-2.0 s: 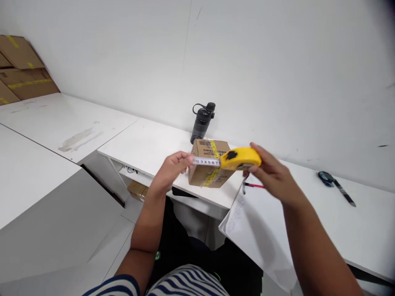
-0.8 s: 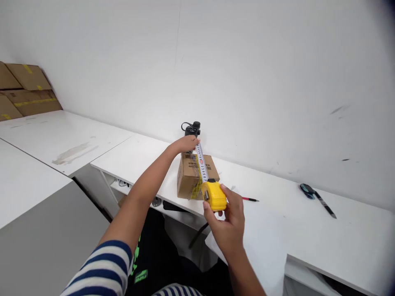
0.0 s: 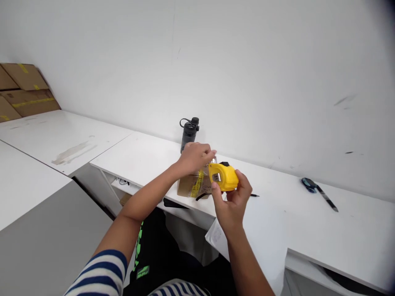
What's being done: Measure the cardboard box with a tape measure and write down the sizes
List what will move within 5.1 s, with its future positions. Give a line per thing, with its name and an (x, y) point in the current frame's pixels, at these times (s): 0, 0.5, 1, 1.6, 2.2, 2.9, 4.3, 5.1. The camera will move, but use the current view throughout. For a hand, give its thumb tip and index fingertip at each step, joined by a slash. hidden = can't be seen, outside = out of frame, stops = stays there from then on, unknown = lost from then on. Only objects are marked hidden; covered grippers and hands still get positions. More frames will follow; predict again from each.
small cardboard box with yellow tape: (194, 178) (186, 167) (187, 179) (188, 173) stops
yellow tape measure: (223, 177) (241, 179) (206, 162) (225, 166) (224, 169) (240, 220) (234, 204) (235, 204)
red and black pen: (254, 195) (254, 195) (254, 195) (254, 195) (254, 195) (254, 195) (259, 187) (261, 187)
left hand: (214, 147)/(208, 158) (182, 180)/(179, 154) (169, 177)/(161, 161) (180, 155)/(173, 161) (178, 160)/(176, 169) (229, 208)/(233, 215) (243, 211)/(242, 198) (244, 211)/(242, 200)
right hand: (213, 185)/(233, 170) (237, 179)/(249, 175) (200, 167)/(213, 158) (219, 176)/(228, 160) (219, 173)/(225, 160) (231, 226)/(248, 215) (247, 178)/(249, 188) (247, 179)/(249, 188)

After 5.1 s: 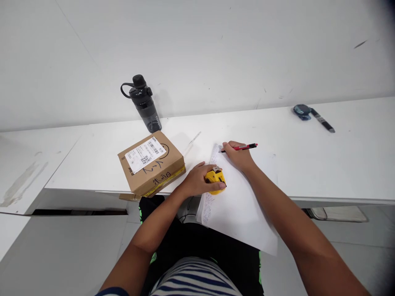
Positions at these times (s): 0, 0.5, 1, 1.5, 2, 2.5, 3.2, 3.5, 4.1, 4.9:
yellow tape measure: (215, 181) (216, 180) (215, 179) (214, 178) (211, 178) (210, 215) (154, 236) (147, 240) (174, 137) (183, 206)
red and black pen: (241, 148) (242, 148) (242, 148) (243, 148) (246, 148) (224, 154) stops
left hand: (226, 187)/(223, 171) (226, 186)/(223, 171) (225, 185)/(222, 171) (223, 180)/(220, 168) (218, 180)/(218, 168) (216, 224)/(209, 195) (126, 252)/(140, 211) (124, 247)/(144, 227) (111, 183)/(110, 194) (93, 141)/(106, 155)
right hand: (224, 144)/(228, 153) (226, 144)/(228, 153) (227, 144)/(227, 152) (228, 144)/(227, 152) (234, 139)/(230, 144) (224, 166)/(221, 148) (159, 250)/(151, 214) (150, 262)/(141, 223) (181, 137)/(180, 127) (174, 218)/(206, 207)

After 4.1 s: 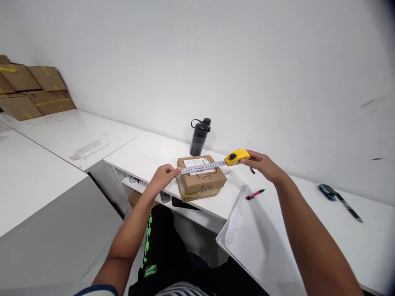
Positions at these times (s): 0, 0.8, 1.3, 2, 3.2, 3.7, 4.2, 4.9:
yellow tape measure: (237, 157) (239, 198) (225, 190) (236, 189) (213, 170) (217, 179) (211, 181) (205, 177)
left hand: (181, 168)/(172, 175) (192, 139)/(188, 150) (200, 151)/(194, 159) (227, 165)/(220, 172) (192, 157)/(192, 164) (220, 160)/(206, 169) (202, 142)/(197, 148) (209, 143)/(201, 148)
right hand: (239, 160)/(236, 154) (233, 201)/(255, 205) (221, 192)/(238, 203) (231, 196)/(242, 188) (204, 175)/(218, 167) (204, 180)/(224, 174) (204, 179)/(221, 176) (198, 180)/(212, 171)

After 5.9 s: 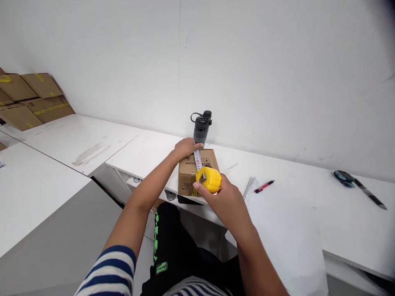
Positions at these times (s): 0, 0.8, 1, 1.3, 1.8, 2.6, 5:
small cardboard box with yellow tape: (197, 171) (197, 171) (197, 171) (197, 171) (180, 168) (206, 168) (206, 168)
yellow tape measure: (209, 179) (205, 179) (205, 178) (212, 177) (255, 203) (245, 188) outside
left hand: (205, 145)/(195, 151) (207, 148)/(195, 153) (207, 146)/(195, 153) (202, 134)/(199, 150) (167, 143)/(171, 156) (202, 141)/(200, 152) (197, 215)/(200, 220)
right hand: (198, 182)/(208, 177) (196, 182)/(207, 185) (197, 183)/(207, 185) (204, 181)/(212, 183) (248, 202)/(250, 207) (239, 198)/(243, 194) outside

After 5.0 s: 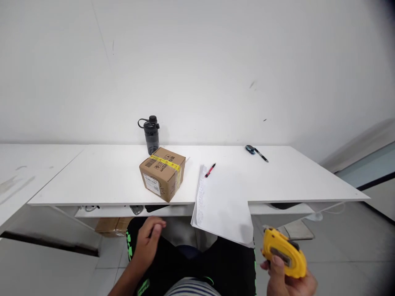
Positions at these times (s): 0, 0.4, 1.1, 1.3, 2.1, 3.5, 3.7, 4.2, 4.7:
yellow tape measure: (284, 253) (206, 213) (204, 191) stops
red and black pen: (210, 170) (210, 170) (217, 169) (218, 166) (216, 167) (217, 167) (215, 168) (216, 167) (221, 164)
left hand: (158, 225)/(164, 228) (207, 203)/(210, 204) (207, 188)/(203, 186) (206, 186)/(202, 183) (207, 187)/(202, 181) (207, 186)/(202, 182) stops
right hand: (267, 251)/(272, 251) (215, 227)/(210, 207) (209, 162)/(207, 167) (208, 161)/(206, 169) (204, 166)/(206, 172) (205, 165)/(206, 172) (205, 165)/(207, 172) (206, 164)/(208, 172) (220, 162)/(218, 157)

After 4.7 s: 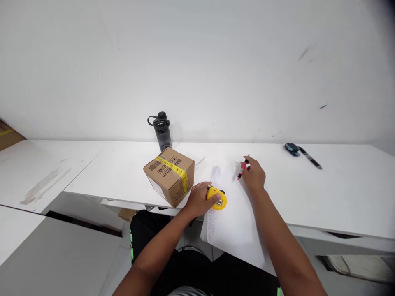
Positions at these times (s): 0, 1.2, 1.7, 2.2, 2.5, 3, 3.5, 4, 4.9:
yellow tape measure: (217, 198) (231, 224) (225, 219) (207, 241) (203, 238) (200, 235) (201, 156) (193, 157) (185, 185)
red and black pen: (244, 167) (237, 185) stops
left hand: (219, 195)/(215, 191) (208, 221)/(194, 184) (172, 215)/(167, 180) (189, 226)/(182, 228) (189, 226)/(179, 229) (187, 225)/(174, 227) (139, 175)/(134, 187) (152, 178)/(146, 190) (165, 155)/(163, 164)
right hand: (242, 164)/(241, 158) (225, 232)/(238, 218) (220, 227)/(238, 209) (212, 242)/(226, 227) (206, 242)/(219, 229) (206, 238)/(211, 227) (207, 159)/(197, 145) (201, 160)/(189, 146) (181, 190)/(181, 175)

